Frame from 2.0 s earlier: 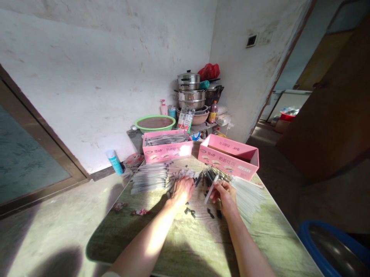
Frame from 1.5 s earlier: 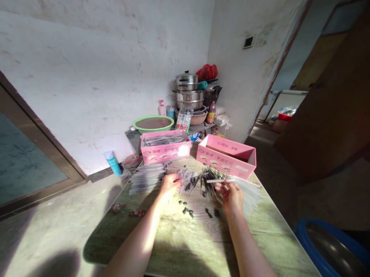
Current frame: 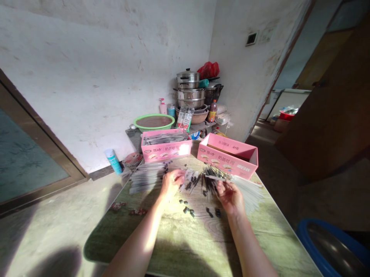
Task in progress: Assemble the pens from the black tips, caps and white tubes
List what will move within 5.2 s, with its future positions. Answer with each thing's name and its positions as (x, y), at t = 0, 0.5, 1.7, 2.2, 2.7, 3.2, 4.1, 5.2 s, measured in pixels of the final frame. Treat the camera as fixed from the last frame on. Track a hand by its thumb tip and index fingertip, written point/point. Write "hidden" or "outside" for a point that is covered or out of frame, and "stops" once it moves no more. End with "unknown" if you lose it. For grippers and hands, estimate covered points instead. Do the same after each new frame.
white pen tube: (219, 179) (217, 181) (207, 181) (206, 181) (206, 182) (211, 181) (212, 180) (208, 182)
left hand: (185, 178)/(186, 175) (184, 189)/(186, 188) (193, 180)/(190, 180) stops
right hand: (222, 181)/(225, 182) (222, 181)/(223, 182) (216, 183)/(217, 183) (215, 183)/(217, 183) (215, 182)/(216, 183) (217, 182)/(218, 182) (218, 182)/(219, 183) (215, 183)/(216, 183)

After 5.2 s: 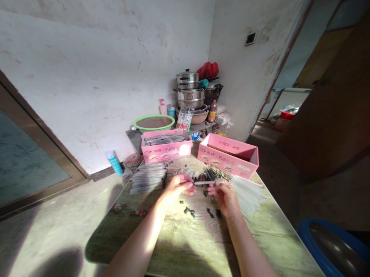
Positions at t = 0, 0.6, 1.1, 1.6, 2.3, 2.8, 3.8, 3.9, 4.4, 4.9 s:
white pen tube: (209, 182) (209, 183) (208, 182) (208, 183) (208, 183) (211, 183) (212, 196) (211, 196) (204, 198) (202, 197)
translucent pen cap: hidden hidden hidden hidden hidden hidden (180, 180) (181, 177) (188, 181) (193, 186)
left hand: (195, 183)/(192, 183) (196, 183)/(192, 182) (196, 183)/(192, 186) (195, 179)/(190, 187) (198, 185)/(191, 183) (188, 179)/(186, 173) (184, 185)/(184, 184) (186, 179)/(185, 178) (189, 176)/(188, 179) (194, 178)/(193, 183)
right hand: (215, 183)/(216, 183) (214, 183)/(216, 183) (213, 183)/(215, 183) (213, 182)/(215, 183) (213, 182)/(215, 183) (218, 181)/(219, 183) (208, 184)/(206, 187) (206, 187)/(203, 189) (200, 195)/(199, 198) (200, 196)/(200, 199)

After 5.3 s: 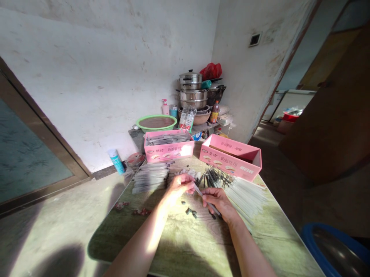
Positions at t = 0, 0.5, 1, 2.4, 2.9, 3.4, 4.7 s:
white pen tube: (203, 197) (162, 165) (155, 166) hidden hidden hidden hidden
left hand: (196, 180)/(195, 183) (159, 165)/(158, 164) (144, 168)/(142, 167) (204, 195)/(209, 195) (202, 193)/(206, 195) (187, 184)/(190, 186) (198, 191)/(197, 192)
right hand: (202, 196)/(200, 197) (209, 185)/(206, 190) (235, 178)/(235, 186) (226, 179)/(227, 185) (224, 181)/(225, 184) (222, 182)/(222, 186) (220, 182)/(220, 185)

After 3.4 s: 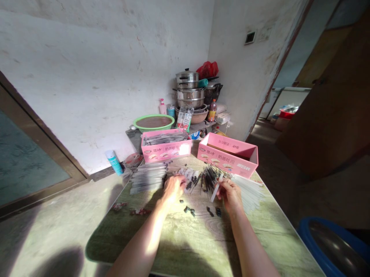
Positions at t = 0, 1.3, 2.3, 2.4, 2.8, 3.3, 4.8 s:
white pen tube: (216, 189) (215, 189) (231, 181) (232, 181) (217, 182) (218, 182) (214, 182)
thin pen refill: hidden hidden (193, 192) (194, 191) (200, 188) hidden hidden
left hand: (185, 183)/(188, 185) (196, 189)/(195, 190) (194, 194)/(191, 195) (194, 194)/(191, 195) (199, 189)/(195, 191) (195, 190)/(197, 193) (204, 187)/(199, 187)
right hand: (219, 179)/(220, 183) (217, 180)/(218, 183) (237, 178)/(240, 182) (237, 178)/(239, 182) (223, 178)/(226, 182) (223, 178)/(225, 181) (219, 178)/(220, 183)

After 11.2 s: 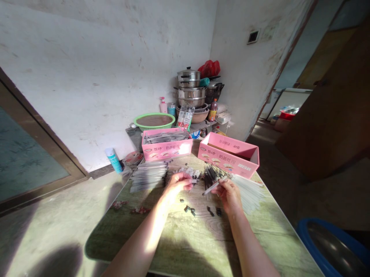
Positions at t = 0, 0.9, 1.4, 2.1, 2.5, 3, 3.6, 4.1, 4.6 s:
white pen tube: (215, 185) (209, 198) (208, 198) (206, 196) (205, 195) (206, 196) (204, 195) (168, 170) (153, 167)
left hand: (194, 179)/(191, 180) (197, 180)/(195, 181) (199, 182)/(196, 182) (193, 179)/(190, 179) (193, 179)/(191, 179) (197, 182)/(194, 183) (198, 189)/(199, 184) (162, 172)/(165, 171) (144, 174)/(147, 172)
right hand: (219, 179)/(221, 183) (202, 190)/(201, 197) (201, 190)/(204, 199) (202, 192)/(201, 191) (202, 191)/(201, 191) (202, 192)/(202, 192) (203, 192)/(204, 194) (211, 180)/(209, 185) (217, 179)/(217, 184)

